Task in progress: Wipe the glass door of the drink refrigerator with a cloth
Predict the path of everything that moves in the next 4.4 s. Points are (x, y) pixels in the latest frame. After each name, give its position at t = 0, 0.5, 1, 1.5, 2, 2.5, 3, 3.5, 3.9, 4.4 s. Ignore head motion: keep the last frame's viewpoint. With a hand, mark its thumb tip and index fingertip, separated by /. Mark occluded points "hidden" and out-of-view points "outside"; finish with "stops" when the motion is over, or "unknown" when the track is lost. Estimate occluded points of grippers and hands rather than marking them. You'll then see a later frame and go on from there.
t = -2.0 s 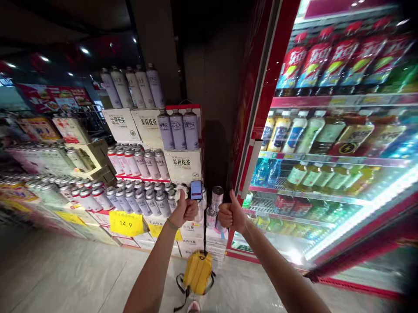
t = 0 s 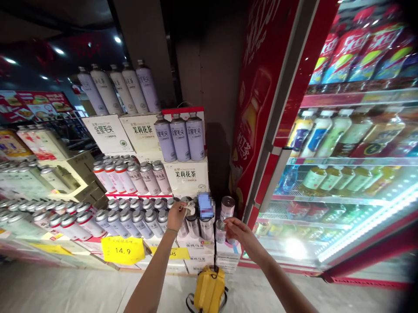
white cloth: (189, 209) (285, 218) (365, 228) (279, 198) (289, 209) outside hidden hidden hidden hidden
red-framed glass refrigerator door: (336, 156) (336, 156) (336, 156) (352, 138) (366, 137) outside outside hidden hidden hidden
left hand: (189, 204)/(187, 202) (275, 217)/(265, 210) (298, 178)/(278, 168) (283, 166)/(280, 173) (307, 180)/(295, 189) unknown
right hand: (228, 221)/(225, 223) (300, 229)/(282, 206) (383, 228)/(362, 217) (283, 196)/(277, 193) (284, 210)/(280, 208) outside unknown

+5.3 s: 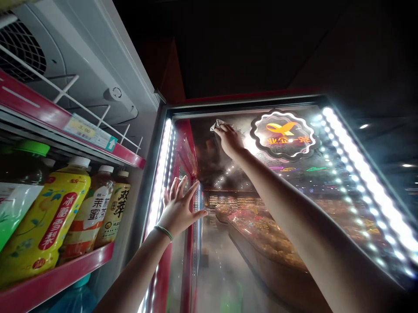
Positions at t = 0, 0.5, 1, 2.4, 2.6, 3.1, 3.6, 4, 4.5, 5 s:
white cloth: (217, 126) (182, 133) (176, 145) (229, 136) (219, 134) (236, 136) (263, 137) (264, 139) (306, 138) (298, 147)
red-framed glass refrigerator door: (255, 243) (247, 239) (241, 234) (253, 250) (253, 247) (252, 247) (262, 245) (264, 246) (261, 245) (259, 246)
left hand: (203, 211)/(198, 183) (197, 215)/(196, 185) (197, 215)/(192, 186) (203, 208)/(194, 184) (209, 205)/(199, 182) (242, 204)/(238, 183) (254, 194)/(249, 175) (253, 194)/(248, 176) (251, 195)/(246, 178) (250, 195)/(244, 178)
right hand: (217, 138)/(207, 133) (185, 140)/(177, 136) (182, 151)/(170, 149) (235, 146)/(219, 141) (231, 144)/(216, 139) (251, 144)/(233, 139) (272, 146)/(255, 141) (276, 148)/(259, 141) (307, 153)/(289, 141) (310, 155)/(294, 148)

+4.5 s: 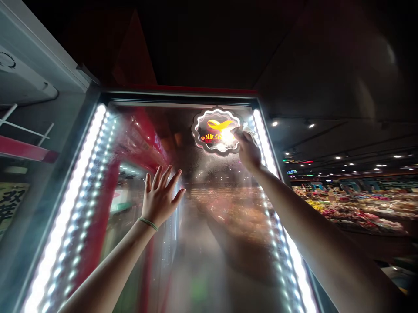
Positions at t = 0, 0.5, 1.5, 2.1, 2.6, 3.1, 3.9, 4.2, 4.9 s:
white cloth: (239, 132) (235, 141) (233, 142) (246, 142) (247, 141) (176, 141) (139, 127) (115, 133) (106, 150)
red-framed glass refrigerator door: (180, 237) (180, 237) hidden (178, 243) (176, 243) (177, 248) (158, 239) (158, 233) (158, 227)
right hand: (239, 147)/(227, 135) (243, 149)/(232, 142) (237, 152)/(229, 144) (244, 153)/(237, 139) (243, 154)/(233, 141) (175, 154)/(164, 144) (136, 138)/(129, 131) (119, 145)/(108, 140) (113, 156)/(92, 156)

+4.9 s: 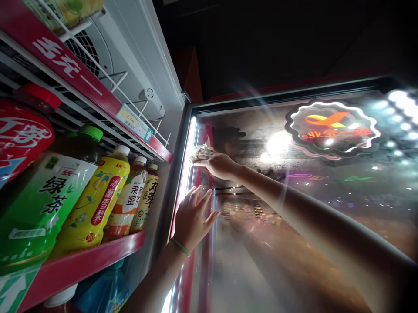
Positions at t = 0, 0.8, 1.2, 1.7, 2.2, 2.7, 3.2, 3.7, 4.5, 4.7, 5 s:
white cloth: (202, 154) (216, 141) (218, 150) (209, 157) (244, 152) (280, 149) (275, 158) (329, 147) (334, 154) (274, 161) (370, 164)
red-framed glass refrigerator door: (284, 239) (292, 252) (292, 259) (294, 265) (306, 280) (309, 283) (299, 281) (281, 271) (301, 266) (303, 270) (307, 277)
left hand: (216, 210)/(211, 191) (214, 208)/(210, 192) (214, 208)/(211, 192) (215, 209)/(211, 192) (215, 210)/(211, 192) (233, 212)/(232, 195) (267, 218)/(269, 200) (295, 231)/(292, 208) (288, 226)/(289, 207) (286, 226)/(286, 208) (284, 227)/(284, 208)
right hand: (208, 159)/(192, 159) (223, 151)/(211, 149) (226, 158)/(213, 157) (214, 166)/(201, 163) (259, 165)/(241, 159) (285, 164)/(264, 154) (299, 169)/(273, 162) (331, 165)/(303, 152) (323, 174)/(297, 158) (284, 177)/(263, 167) (373, 178)/(343, 162)

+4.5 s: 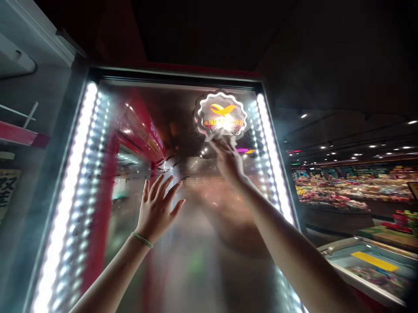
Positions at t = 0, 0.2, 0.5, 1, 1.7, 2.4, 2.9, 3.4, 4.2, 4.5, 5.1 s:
white cloth: (219, 136) (179, 142) (242, 144) (242, 140) (215, 156) (239, 166) (248, 154) (245, 136) (121, 134) (185, 122) (222, 127)
red-framed glass refrigerator door: (176, 226) (179, 228) (181, 232) (177, 229) (178, 236) (190, 238) (183, 237) (177, 229) (182, 230) (173, 227) (183, 223)
left hand: (179, 198)/(181, 183) (179, 198)/(180, 183) (178, 198)/(181, 184) (177, 198)/(180, 184) (180, 200)/(181, 187) (213, 200)/(214, 187) (197, 198)/(197, 183) (182, 194)/(184, 179) (109, 200)/(109, 182) (133, 195)/(134, 177) (132, 198)/(135, 181)
right hand: (213, 153)/(197, 140) (186, 157)/(169, 149) (242, 154)/(230, 143) (243, 151)/(232, 141) (228, 165)/(213, 159) (242, 181)/(234, 163) (246, 167)/(240, 150) (243, 148)/(236, 134) (124, 147)/(109, 140) (188, 134)/(179, 122) (217, 134)/(214, 122)

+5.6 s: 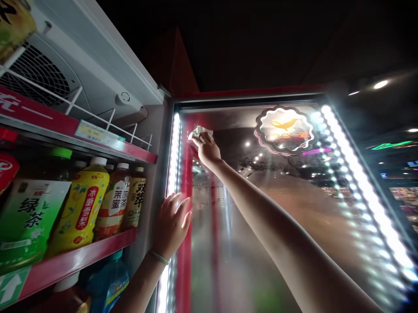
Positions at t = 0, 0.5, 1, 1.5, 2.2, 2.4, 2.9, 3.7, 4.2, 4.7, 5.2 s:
white cloth: (199, 134) (211, 129) (305, 125) (279, 138) (190, 152) (224, 146) (330, 155) (196, 160) (236, 155) (331, 149) (252, 133)
red-framed glass refrigerator door: (258, 239) (265, 240) (270, 241) (269, 247) (265, 245) (267, 247) (271, 255) (272, 257) (276, 256) (274, 252) (274, 249)
left hand: (187, 211)/(191, 199) (193, 210)/(198, 198) (223, 211)/(226, 194) (216, 211)/(218, 196) (190, 214)/(195, 201) (206, 212)/(210, 198) (237, 222)/(240, 205) (187, 218)/(193, 203) (207, 215)/(210, 201) (245, 216)/(248, 199) (211, 216)/(214, 200)
right hand: (201, 145)/(192, 137) (213, 139)/(203, 132) (304, 137)/(295, 126) (279, 149)/(272, 136) (195, 163)/(182, 156) (226, 159)/(215, 150) (325, 167)/(315, 154) (200, 175)/(187, 165) (238, 170)/(226, 160) (331, 167)/(319, 150) (251, 147)/(243, 137)

